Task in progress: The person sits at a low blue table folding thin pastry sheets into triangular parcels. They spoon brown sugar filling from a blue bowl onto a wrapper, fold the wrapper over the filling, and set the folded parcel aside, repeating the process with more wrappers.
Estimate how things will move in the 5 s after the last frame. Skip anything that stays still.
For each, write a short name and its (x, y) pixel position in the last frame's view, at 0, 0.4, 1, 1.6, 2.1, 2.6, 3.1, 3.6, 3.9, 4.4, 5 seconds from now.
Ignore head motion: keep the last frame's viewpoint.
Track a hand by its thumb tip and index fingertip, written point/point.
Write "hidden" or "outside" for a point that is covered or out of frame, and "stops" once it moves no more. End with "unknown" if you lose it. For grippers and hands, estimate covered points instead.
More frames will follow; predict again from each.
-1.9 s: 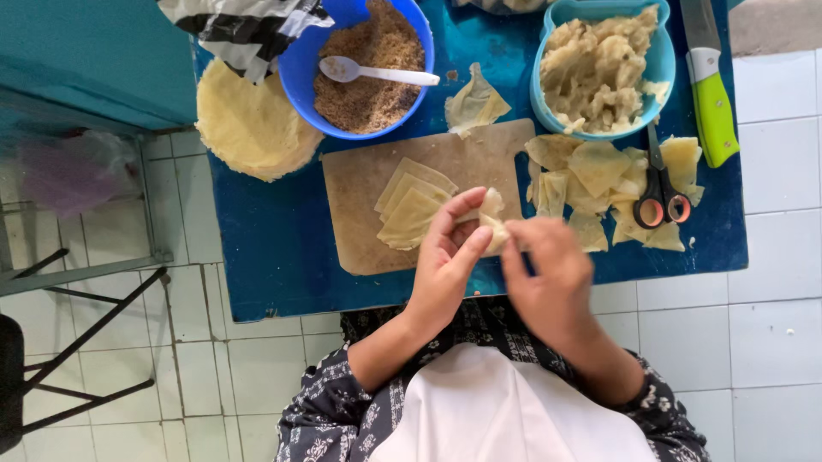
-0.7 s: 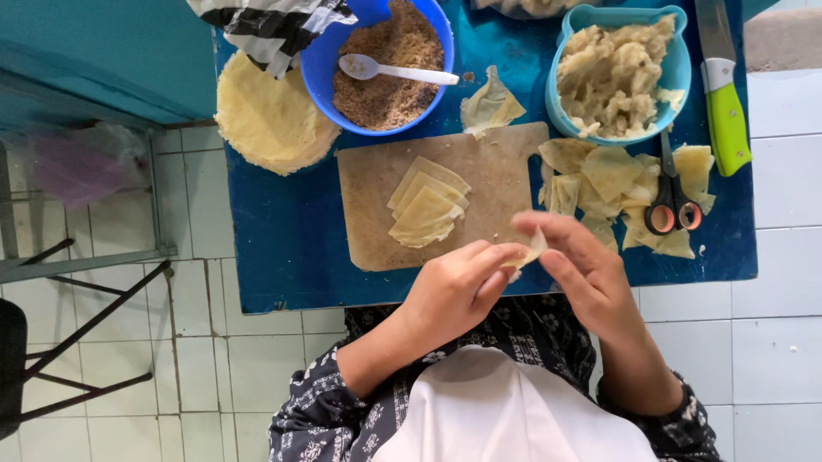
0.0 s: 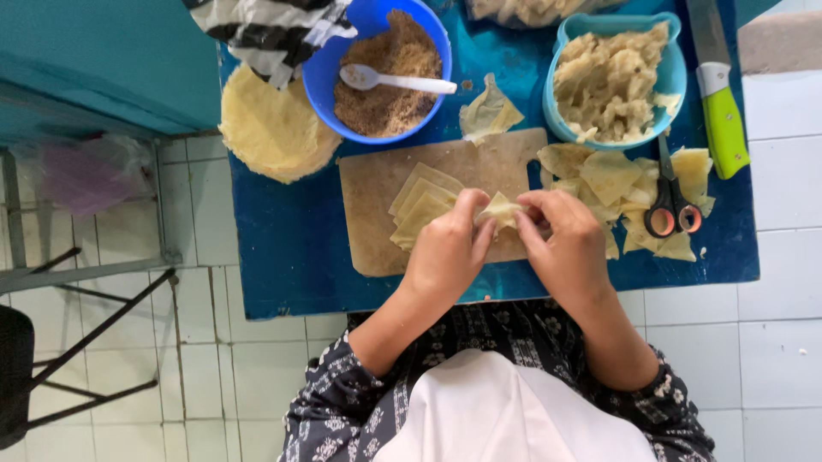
thin triangular pastry wrapper: (501, 210) (513, 183) (506, 211) (500, 208) stops
oblong pastry scrap: hidden hidden hidden (607, 216) (661, 156) (654, 167) stops
small torn pastry scrap: (597, 239) (597, 239) (597, 239) (597, 239) (597, 239) (600, 236) (562, 245) (572, 229) (573, 221) stops
small torn pastry scrap: (678, 248) (678, 248) (678, 248) (678, 248) (678, 248) (678, 248) (678, 248) (678, 248) (674, 251) (600, 246) (530, 248)
left hand: (493, 219)/(484, 198) (496, 200)/(490, 172) (490, 230)/(480, 192) (554, 229)/(547, 179) (541, 238)/(548, 210) (557, 247)/(566, 213) (543, 241)/(543, 235) (534, 245)/(541, 227) (541, 247)/(549, 230) (576, 254)/(578, 233) (500, 275)/(511, 262)
right hand: (518, 212)/(522, 199) (532, 177)/(544, 163) (597, 229)/(607, 222) (636, 219)/(633, 221) (627, 191)/(635, 191) (615, 241)/(617, 231) (577, 240)/(577, 227) (579, 231)/(586, 218) (663, 254)/(672, 242) (618, 241)/(604, 234) (554, 254)/(560, 247)

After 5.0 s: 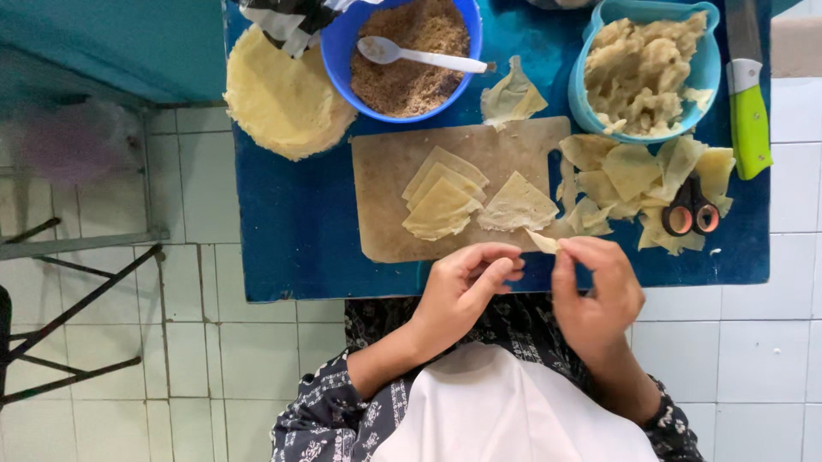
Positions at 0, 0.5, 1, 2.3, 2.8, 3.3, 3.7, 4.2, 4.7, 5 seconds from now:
white plastic spoon: (420, 56) (420, 56) (420, 56) (420, 56) (420, 56) (420, 56) (425, 55) (397, 59) (464, 48) (586, 145)
small torn pastry scrap: (543, 241) (528, 233) hidden hidden hidden hidden hidden hidden hidden hidden
left hand: (505, 266)/(517, 254) (518, 238)/(528, 224) (508, 220)/(511, 211) (502, 267)/(517, 227) (506, 262)/(519, 218) (513, 213)/(495, 206) (500, 208)/(503, 193) (512, 206)/(515, 195) (516, 214)/(512, 193) (503, 212)/(499, 190)
right hand: (562, 248)/(569, 241) (536, 242)/(534, 230) (564, 175)/(574, 162) (574, 205)/(523, 167) (565, 210)/(519, 176) (633, 188)/(614, 151) (470, 50)/(493, 42) (383, 55)/(388, 51) (518, 12)/(496, 24) (653, 122)/(626, 138)

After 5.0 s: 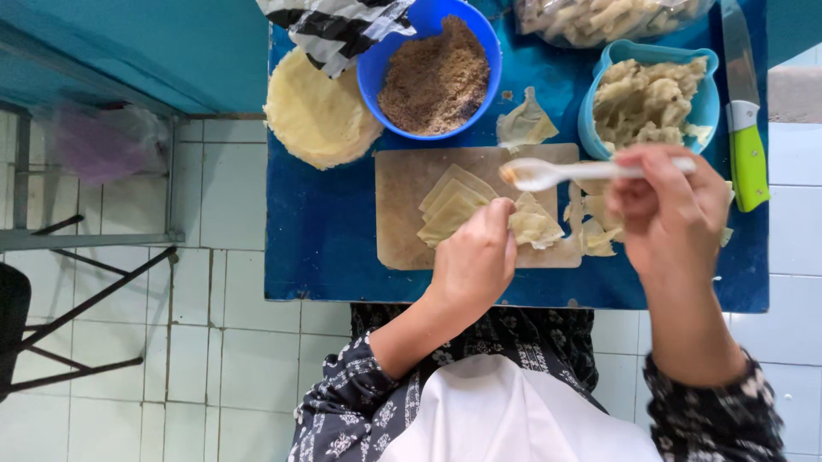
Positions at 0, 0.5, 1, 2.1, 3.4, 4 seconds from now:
white plastic spoon: (593, 171) (561, 262) (520, 104) (451, 66) stops
thin triangular pastry wrapper: (533, 223) (533, 221) (535, 224) (528, 217) (527, 210) (526, 205)
left hand: (512, 231)/(509, 210) (507, 230)/(506, 210) (518, 227)/(519, 208) (522, 242)/(519, 213) (501, 245)/(508, 235) (514, 241)/(525, 222)
right hand: (657, 154)/(631, 167) (576, 294)/(574, 283) (549, 126)/(562, 108) (545, 233)/(543, 218) (532, 243)/(536, 233) (536, 228)/(543, 223)

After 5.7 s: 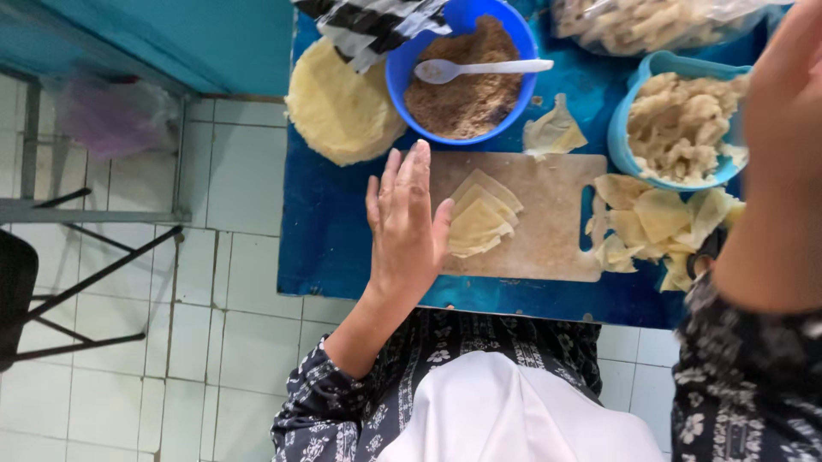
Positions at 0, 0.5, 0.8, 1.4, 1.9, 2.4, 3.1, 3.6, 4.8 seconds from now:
left hand: (449, 206)/(423, 151) (462, 228)/(461, 218) (455, 241)/(455, 232) (454, 236)/(453, 228) (458, 235)/(458, 225) (459, 235)/(459, 225) (480, 254)/(477, 224) stops

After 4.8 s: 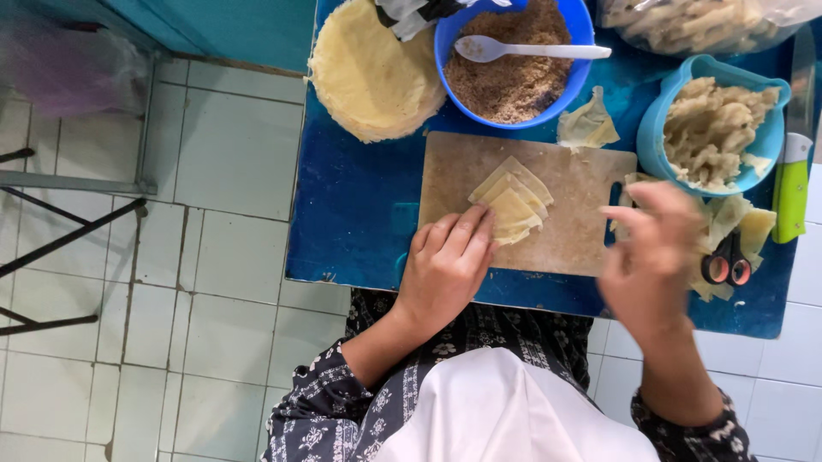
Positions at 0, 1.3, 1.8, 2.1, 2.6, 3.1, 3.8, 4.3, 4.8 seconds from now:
white plastic spoon: (532, 50) (532, 50) (499, 36) (483, 74) (541, 80) (620, 257) (623, 247) (527, 58) (519, 69)
thin triangular pastry wrapper: (512, 214) (575, 247) (572, 248) (572, 248) (572, 248) (561, 244) stops
left hand: (493, 246)/(491, 215) (520, 246)/(521, 241) (532, 250)/(535, 245) (533, 259)/(542, 247) (531, 249)/(539, 220) (520, 245)/(529, 221) (540, 250)/(547, 218) (543, 248)/(543, 228) (546, 260)/(546, 249)
right hand: (627, 242)/(608, 216) (614, 153)/(651, 124) (515, 17)/outside (499, 69)/(493, 38) (618, 65)/(612, 36) (693, 265)/(687, 246) (703, 257)/(696, 243) (578, 39)/(584, 3) (576, 250)/(587, 247)

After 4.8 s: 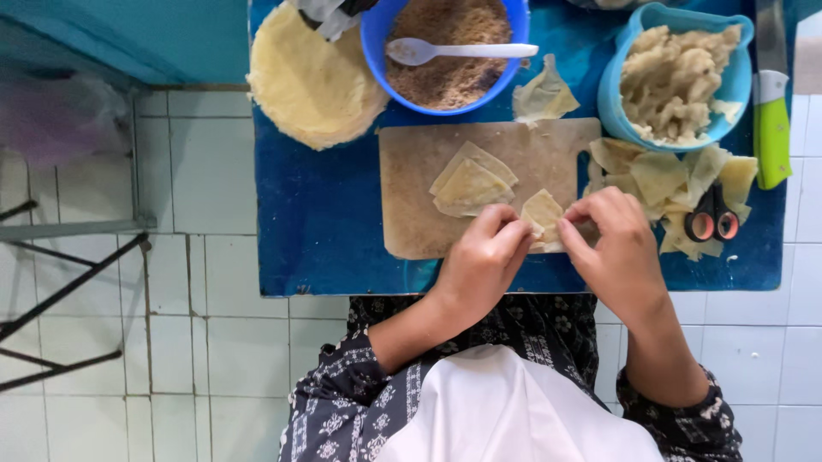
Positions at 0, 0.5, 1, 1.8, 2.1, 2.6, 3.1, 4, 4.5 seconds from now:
thin triangular pastry wrapper: (542, 221) (535, 219) (536, 216) (532, 210) (533, 210) (532, 207) (539, 206) stops
left hand: (530, 240)/(528, 230) (529, 239)/(529, 213) (511, 254)/(529, 223) (516, 232)/(520, 223) (518, 233)/(514, 226) (513, 238)/(529, 214) (522, 225)/(529, 194) (523, 237)/(539, 193) (502, 230)/(518, 196)
right hand: (563, 226)/(573, 220) (548, 223)/(561, 208) (549, 255)/(545, 230) (531, 226)/(543, 218) (534, 235)/(537, 222) (535, 227)/(538, 221) (531, 226)/(536, 214) (537, 223)/(539, 208) (546, 210)/(550, 202)

